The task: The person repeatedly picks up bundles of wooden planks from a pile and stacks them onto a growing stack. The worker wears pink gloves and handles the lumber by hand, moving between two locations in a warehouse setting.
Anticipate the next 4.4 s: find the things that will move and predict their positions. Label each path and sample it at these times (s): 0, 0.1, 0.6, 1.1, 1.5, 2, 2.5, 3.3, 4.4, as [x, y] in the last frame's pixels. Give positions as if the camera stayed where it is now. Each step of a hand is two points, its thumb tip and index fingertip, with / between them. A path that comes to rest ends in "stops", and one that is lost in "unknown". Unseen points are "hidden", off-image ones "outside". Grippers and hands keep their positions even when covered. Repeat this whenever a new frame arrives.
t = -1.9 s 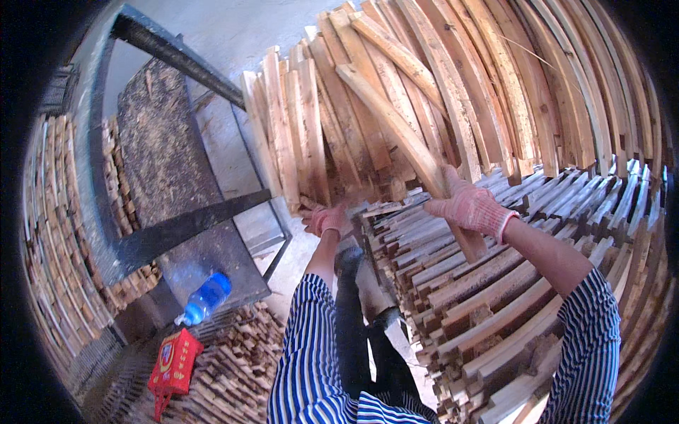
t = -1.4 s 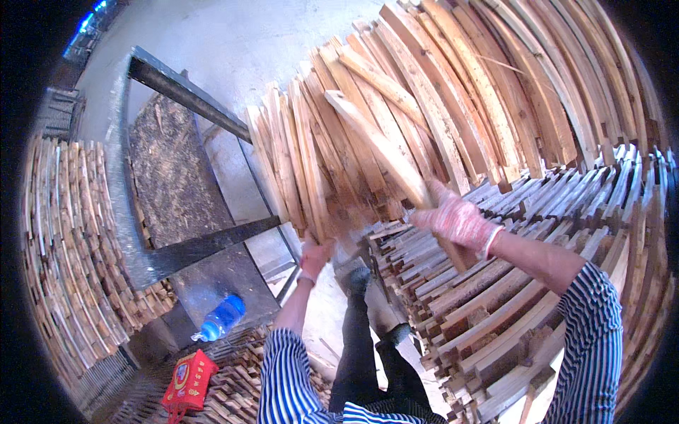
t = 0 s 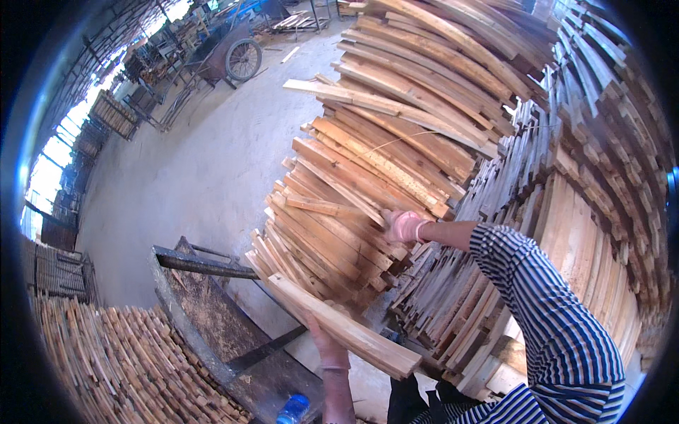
pale short wooden plank: [345, 329] [343, 323] [380, 251] hidden [669, 196] [636, 290] [623, 307] [619, 304] [630, 317]
tan short wooden plank: [337, 335] [335, 331] [338, 260] [615, 108] [641, 158] [608, 229] [582, 244] [589, 242] [595, 237]
left hand: [302, 315]/[328, 303] [299, 310]/[324, 296] [301, 248]/[335, 213] [612, 226]/[602, 194] [636, 234]/[630, 186] [602, 248]/[610, 214] [578, 256]/[585, 228] [589, 258]/[592, 240] [376, 352]/[369, 350]
right hand: [384, 237]/[383, 219] [377, 225]/[373, 214] [476, 346]/[463, 285] [648, 268]/[649, 212] [641, 257]/[643, 216] [635, 330]/[642, 310] [626, 315]/[627, 307] [625, 321]/[633, 302] [396, 225]/[398, 202]

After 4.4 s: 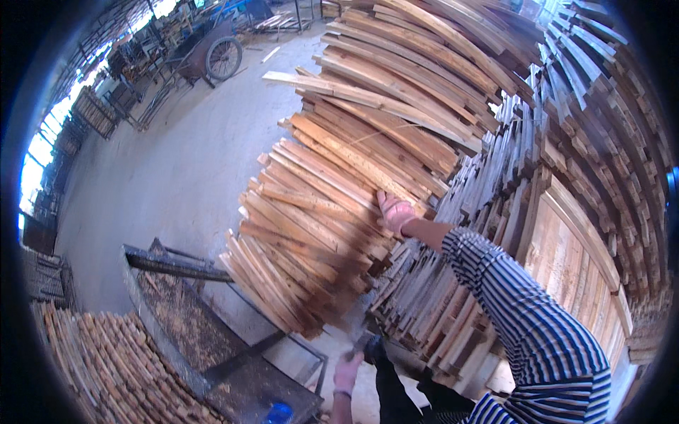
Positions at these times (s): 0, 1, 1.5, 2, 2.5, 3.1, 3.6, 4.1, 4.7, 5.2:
golden wooden plank with dark end: [359, 161] [364, 109] [404, 195] [368, 243] [317, 284] [312, 315] [319, 325] [263, 18] hidden hidden
long pale wooden plank: [373, 101] [366, 96] [373, 152] [343, 205] [373, 135] [331, 177] [357, 152] [385, 160] [592, 295] [630, 338]
pale rough-edged wooden plank: hidden hidden [426, 97] [426, 97] [383, 123] [353, 168] [365, 145] [397, 154] [607, 283] [618, 316]
left hand: [362, 354]/[353, 351] [334, 372]/[328, 369] [342, 326]/[342, 322] [333, 211]/[329, 207] [308, 275]/[316, 269] [306, 310]/[316, 303] [319, 315]/[326, 314] [288, 149]/[260, 137] [525, 80]/[475, 115] [604, 361]/[604, 331]
right hand: [384, 219]/[385, 195] [400, 131]/[402, 111] [379, 190]/[379, 175] [358, 223]/[348, 217] [390, 158]/[385, 137] [342, 191]/[343, 164] [388, 179]/[388, 159] [381, 177]/[386, 171] [591, 331]/[588, 259] [620, 350]/[633, 317]

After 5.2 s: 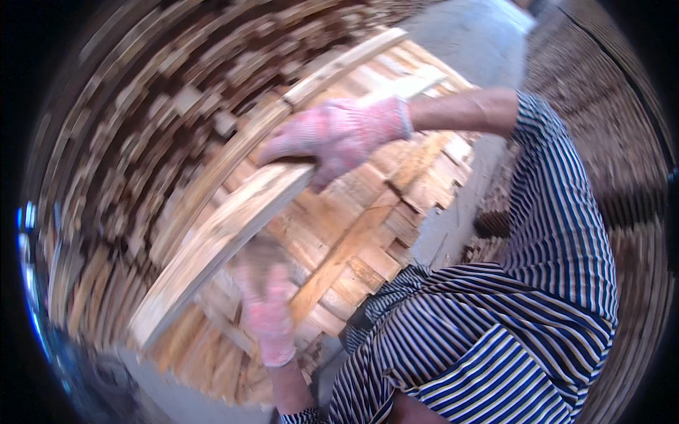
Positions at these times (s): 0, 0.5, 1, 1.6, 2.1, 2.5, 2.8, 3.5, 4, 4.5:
long pale wooden plank: [292, 182] [281, 195] [320, 192] [326, 242] [337, 239] [322, 267] [321, 257] [340, 235] [347, 220] [346, 229]
pale rough-edged wooden plank: [265, 189] [261, 199] [280, 216] [285, 202] stops
orange wooden plank: [426, 157] [426, 157] [426, 157] [447, 147] [452, 176] [461, 162] [456, 153] [440, 166] [423, 152] [438, 152]
left hand: [277, 282]/[253, 254] [323, 293]/[288, 276] [304, 271]/[257, 252] [328, 277]/[294, 258] [327, 286]/[301, 260] [321, 292]/[305, 264] [321, 278]/[307, 252] [318, 286]/[296, 260] [312, 293]/[285, 261] [314, 289]/[295, 264]
right hand: [313, 194]/[263, 170] [305, 182]/[271, 158] [308, 224]/[281, 223] [436, 182]/[416, 155] [462, 163]/[448, 161] [461, 165]/[448, 164] [463, 169]/[444, 151] [457, 158]/[444, 145] [459, 142]/[443, 135] [454, 151]/[439, 125]

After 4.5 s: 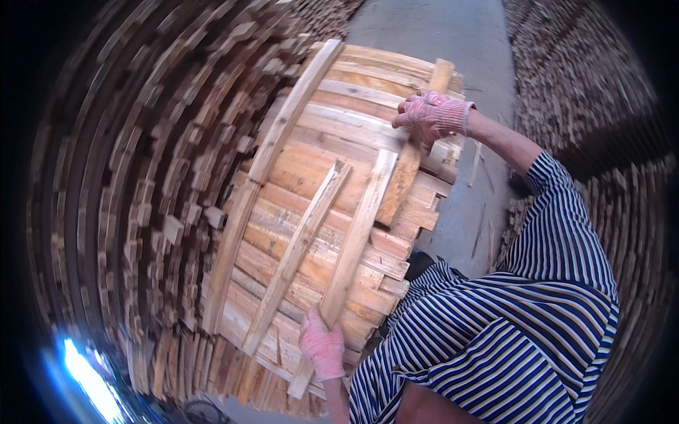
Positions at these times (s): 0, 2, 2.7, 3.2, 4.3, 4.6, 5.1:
long pale wooden plank: [346, 267] [296, 294] [305, 297] [343, 292] [349, 270] stops
pale rough-edged wooden plank: [295, 252] [279, 265] [307, 279] [344, 279] [333, 281] stops
orange wooden plank: [346, 301] [346, 301] [304, 370] [226, 384] [365, 118] [378, 97] [362, 99]
left hand: [337, 324]/[316, 310] [319, 313]/[287, 301] [307, 410]/[279, 400] [254, 405]/[245, 395] [257, 252]/[226, 244] [237, 252]/[215, 242] [240, 258]/[222, 246]
right hand: [418, 150]/[392, 131] [295, 250]/[278, 254] [322, 269]/[295, 280] [350, 283]/[330, 295] [387, 142]/[362, 109] [370, 106]/[343, 85] [292, 119]/[280, 120]

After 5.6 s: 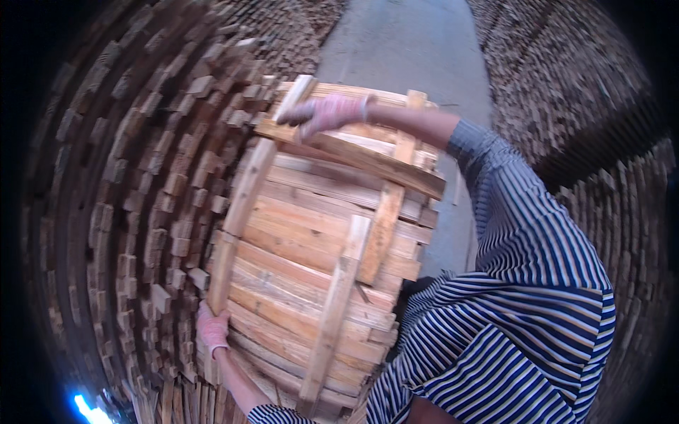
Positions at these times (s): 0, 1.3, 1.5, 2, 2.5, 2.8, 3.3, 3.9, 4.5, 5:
orange wooden plank: [350, 156] [335, 173] [316, 208] hidden hidden hidden hidden hidden hidden hidden
blue water bottle: [453, 416] [453, 416] [453, 416] [453, 416] [453, 416] [455, 412] [454, 413] [468, 407] [499, 355] [516, 299]
left hand: [226, 314]/[206, 301] [270, 406]/[244, 421] outside outside [456, 405]/[476, 405] [450, 410]/[478, 406] [444, 405]/[460, 415] [463, 402]/[478, 407] [518, 358]/[526, 354] [528, 298]/[526, 293]
right hand: [300, 139]/[280, 123] [290, 199]/[263, 173] [259, 271]/[224, 264] [259, 292]/[241, 281] [282, 325]/[269, 326] [387, 345]/[377, 344] [414, 311]/[400, 309] [459, 390]/[445, 416] [492, 379]/[505, 386] [501, 306]/[512, 295]

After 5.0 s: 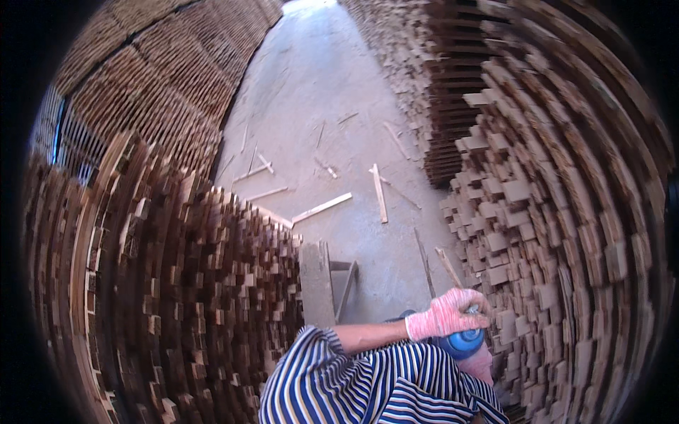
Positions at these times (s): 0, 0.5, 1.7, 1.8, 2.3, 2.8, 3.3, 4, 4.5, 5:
blue water bottle: [462, 337] [426, 247] [257, 151] [251, 150] [206, 157] [184, 186] [181, 209] [186, 223] stops
left hand: [485, 327]/[481, 315] [434, 232]/[435, 226] [262, 145]/[263, 152] [255, 145]/[257, 153] [207, 153]/[210, 158] [182, 183]/[179, 189] [183, 212]/[187, 218] [185, 242]/[185, 247] [192, 239]/[193, 245] [189, 211]/[194, 211]
right hand: [446, 354]/[468, 322] [420, 267]/[429, 238] [264, 149]/[256, 150] [257, 148]/[251, 149] [212, 153]/[206, 156] [188, 182]/[185, 186] [181, 208]/[180, 206] [186, 220]/[184, 218] [185, 218]/[184, 215] [194, 227]/[198, 226]

